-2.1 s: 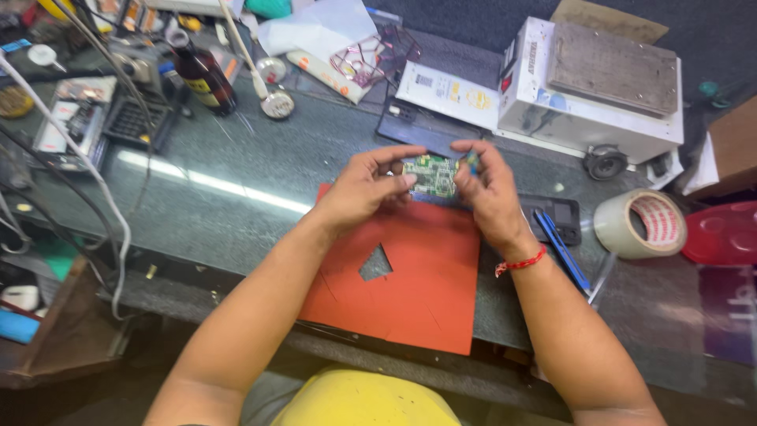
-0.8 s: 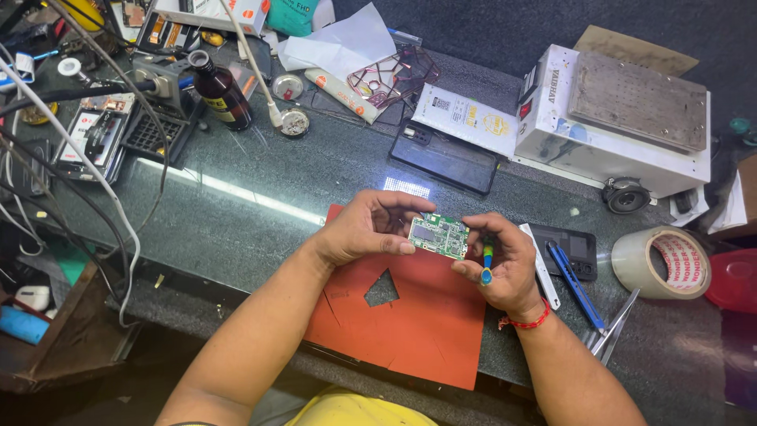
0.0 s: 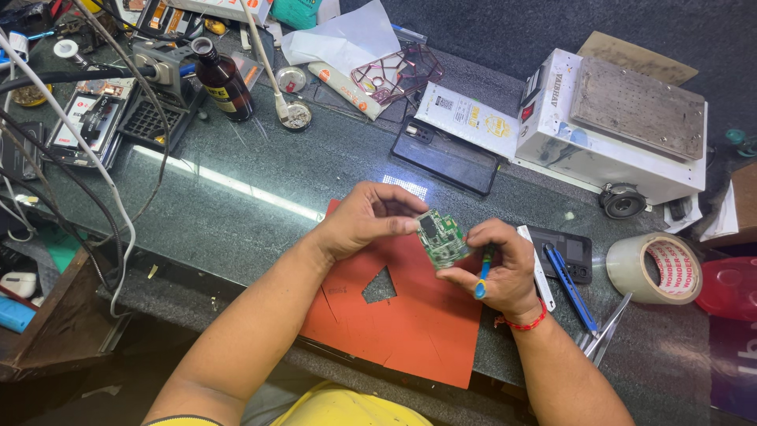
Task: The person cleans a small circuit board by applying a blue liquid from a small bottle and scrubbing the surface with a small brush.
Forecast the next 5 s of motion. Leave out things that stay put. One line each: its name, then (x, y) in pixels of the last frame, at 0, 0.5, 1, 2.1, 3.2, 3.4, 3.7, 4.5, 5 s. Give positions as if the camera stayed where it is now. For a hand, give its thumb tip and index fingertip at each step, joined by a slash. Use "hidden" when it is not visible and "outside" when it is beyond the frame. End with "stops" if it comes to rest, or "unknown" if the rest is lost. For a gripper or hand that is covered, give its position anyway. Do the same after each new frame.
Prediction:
small green circuit board: (442, 238) (429, 241) (433, 242) (431, 246) (437, 246) (444, 248) (428, 224) (425, 302) (423, 301)
small blue, yellow and green brush: (484, 272) (472, 270) (473, 263) (471, 268) (479, 267) (488, 267) (474, 246) (465, 237) (458, 236)
left hand: (413, 225)/(425, 209) (415, 218)/(415, 214) (415, 221)/(418, 214) (414, 226)/(419, 218) (415, 223)/(417, 216) (415, 239)/(429, 211) (403, 231)/(414, 201) (418, 325)/(412, 295) (417, 321)/(400, 302)
right hand: (443, 276)/(472, 240) (435, 272)/(445, 220) (438, 274)/(447, 221) (437, 279)/(449, 226) (444, 279)/(451, 224) (457, 276)/(454, 223) (451, 239)/(451, 213) (437, 227)/(451, 195) (432, 236)/(449, 196)

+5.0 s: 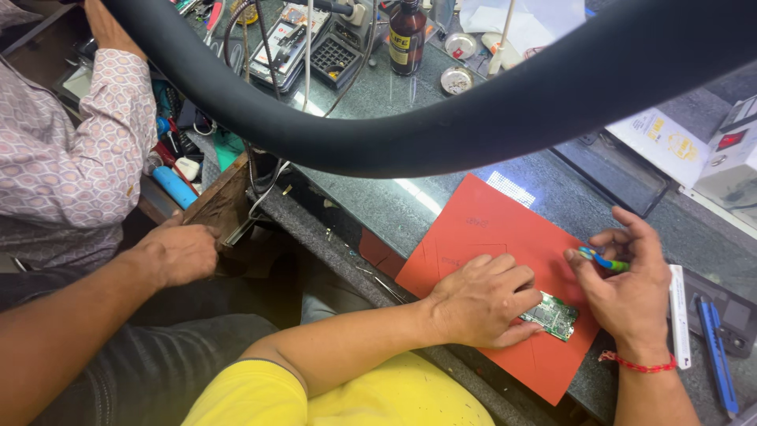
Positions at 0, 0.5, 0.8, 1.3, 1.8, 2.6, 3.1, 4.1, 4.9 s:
small green circuit board: (550, 315) (560, 305) (564, 307) (565, 310) (574, 311) (571, 313) (576, 307) (572, 286) (572, 290)
small blue, yellow and green brush: (609, 263) (596, 280) (612, 325) (593, 322) (579, 337) (596, 324) (584, 296) (587, 290) (574, 281)
left hand: (535, 332)/(522, 306) (551, 326)/(540, 293) (551, 328)/(554, 291) (556, 332)/(556, 294) (549, 328)/(565, 290) (541, 328)/(561, 293) (559, 325)/(561, 282) (555, 304)/(546, 283) (549, 305)/(555, 276)
right hand: (575, 252)/(614, 216) (618, 293)/(599, 268) (609, 343)/(589, 309) (608, 325)/(587, 301) (585, 351)/(569, 338) (599, 341)/(586, 319) (598, 307)/(575, 289) (591, 305)/(575, 294) (593, 287)/(576, 275)

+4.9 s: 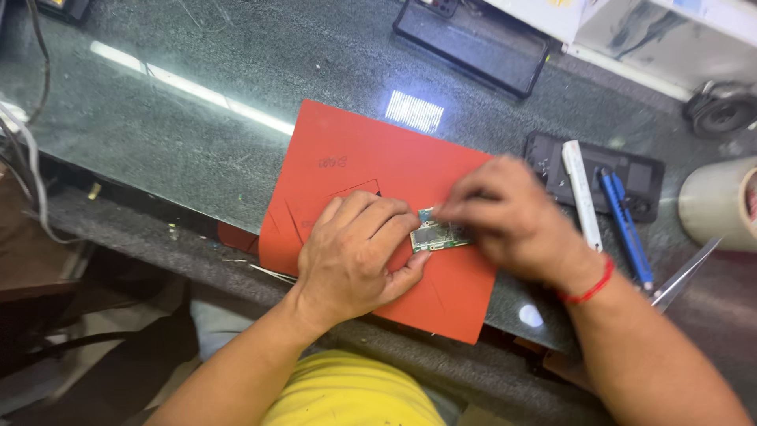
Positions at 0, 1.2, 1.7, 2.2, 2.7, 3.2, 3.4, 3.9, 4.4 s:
small green circuit board: (440, 230) (431, 229) (427, 229) (430, 231) (427, 239) (431, 232) (420, 234) (429, 236) (438, 235)
small blue, yellow and green brush: (447, 214) (450, 205) (453, 204) (459, 200) (453, 214) (442, 210) (440, 219) (435, 242) (442, 216)
left hand: (421, 254)/(416, 221) (419, 252)/(406, 224) (420, 254)/(410, 227) (420, 258)/(408, 229) (421, 264)/(410, 233) (418, 256)/(410, 227) (416, 258)/(412, 218) (405, 254)/(416, 218) (415, 261)/(416, 220)
right hand: (471, 212)/(445, 207) (467, 212)/(457, 197) (469, 214)/(454, 203) (478, 208)/(463, 198) (465, 222)/(456, 207) (454, 219)/(443, 210) (445, 238)/(428, 231) (460, 235)/(437, 232) (469, 224)/(444, 218)

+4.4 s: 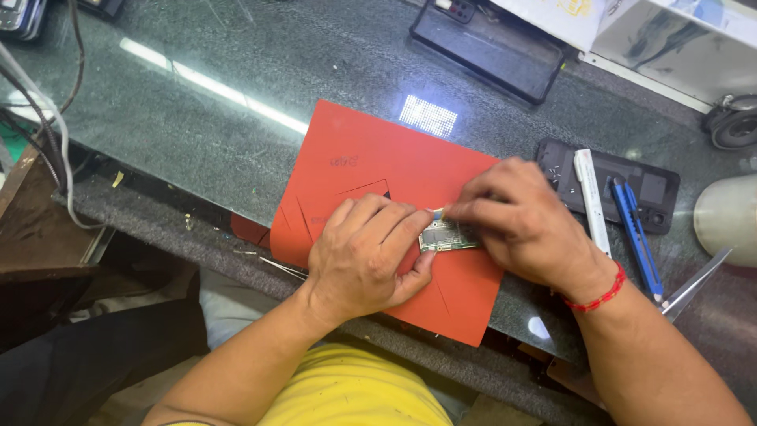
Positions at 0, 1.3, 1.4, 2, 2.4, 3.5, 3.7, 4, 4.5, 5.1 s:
small green circuit board: (448, 232) (443, 231) (451, 226) (441, 224) (447, 224) (435, 228) (435, 225) (433, 223) (439, 226) (442, 225)
small blue, yellow and green brush: (452, 214) (461, 249) (482, 220) (465, 239) (475, 202) (437, 244) (439, 244) (434, 242) (451, 250) (463, 236)
left hand: (425, 257)/(427, 217) (412, 246)/(422, 219) (414, 249)/(422, 221) (426, 255)/(420, 235) (426, 256)/(428, 222) (421, 259)/(422, 224) (422, 259)/(424, 224) (422, 255)/(419, 225) (417, 251)/(420, 226) (413, 256)/(422, 230)
right hand: (478, 222)/(454, 217) (483, 262)/(465, 253) (504, 229)/(486, 223) (493, 238)/(482, 231) (489, 211)/(477, 201) (470, 252)/(439, 243) (456, 247)/(442, 237) (460, 252)/(440, 240) (475, 259)/(457, 252) (492, 244)/(467, 238)

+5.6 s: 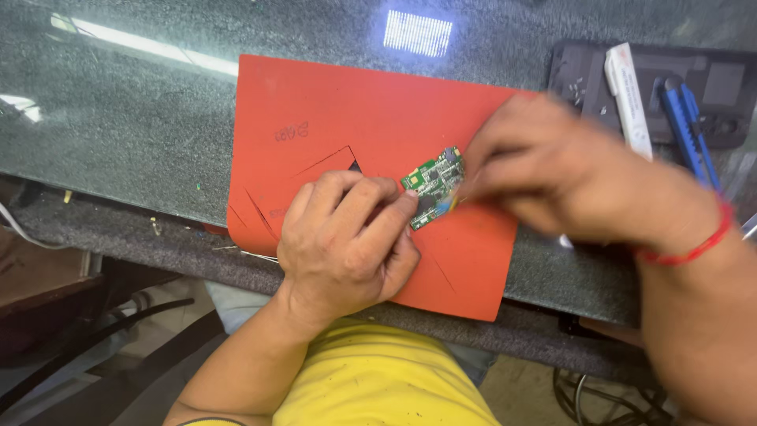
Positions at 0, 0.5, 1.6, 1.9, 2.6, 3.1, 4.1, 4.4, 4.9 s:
small blue, yellow and green brush: (458, 198) (434, 201) (427, 202) (434, 203) (462, 157) (449, 174) (452, 184) (445, 196) (476, 153)
left hand: (402, 228)/(411, 198) (422, 235)/(415, 179) (408, 211)/(398, 190) (418, 220)/(406, 205) (436, 232)/(399, 195) (440, 226)/(397, 207) (436, 231)/(402, 179) (434, 223)/(407, 168) (433, 226)/(414, 167)
right hand: (501, 201)/(471, 201) (482, 209)/(448, 206) (472, 207)/(435, 187) (454, 213)/(432, 191) (491, 168)/(449, 166) (486, 185)/(456, 178) (492, 184)/(451, 190) (470, 205)/(454, 209) (501, 163)/(480, 162)

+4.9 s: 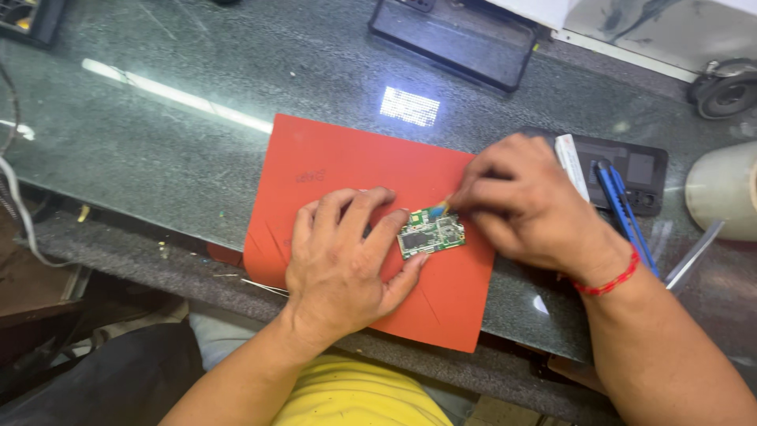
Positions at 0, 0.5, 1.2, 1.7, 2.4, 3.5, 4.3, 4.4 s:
small blue, yellow and green brush: (453, 204) (465, 199) (444, 194) (438, 209) (442, 193) (440, 229) (436, 222) (438, 234)
left hand: (418, 262)/(403, 212) (422, 258)/(406, 211) (428, 257)/(408, 198) (428, 250)/(406, 191) (421, 254)/(397, 206) (409, 258)/(389, 227) (415, 260)/(395, 229) (416, 257)/(394, 222)
right hand: (473, 213)/(456, 210) (484, 204)/(468, 200) (461, 203)/(442, 200) (459, 219)/(443, 218) (457, 202)/(441, 198) (468, 241)/(442, 231) (464, 226)/(433, 218) (469, 236)/(435, 228)

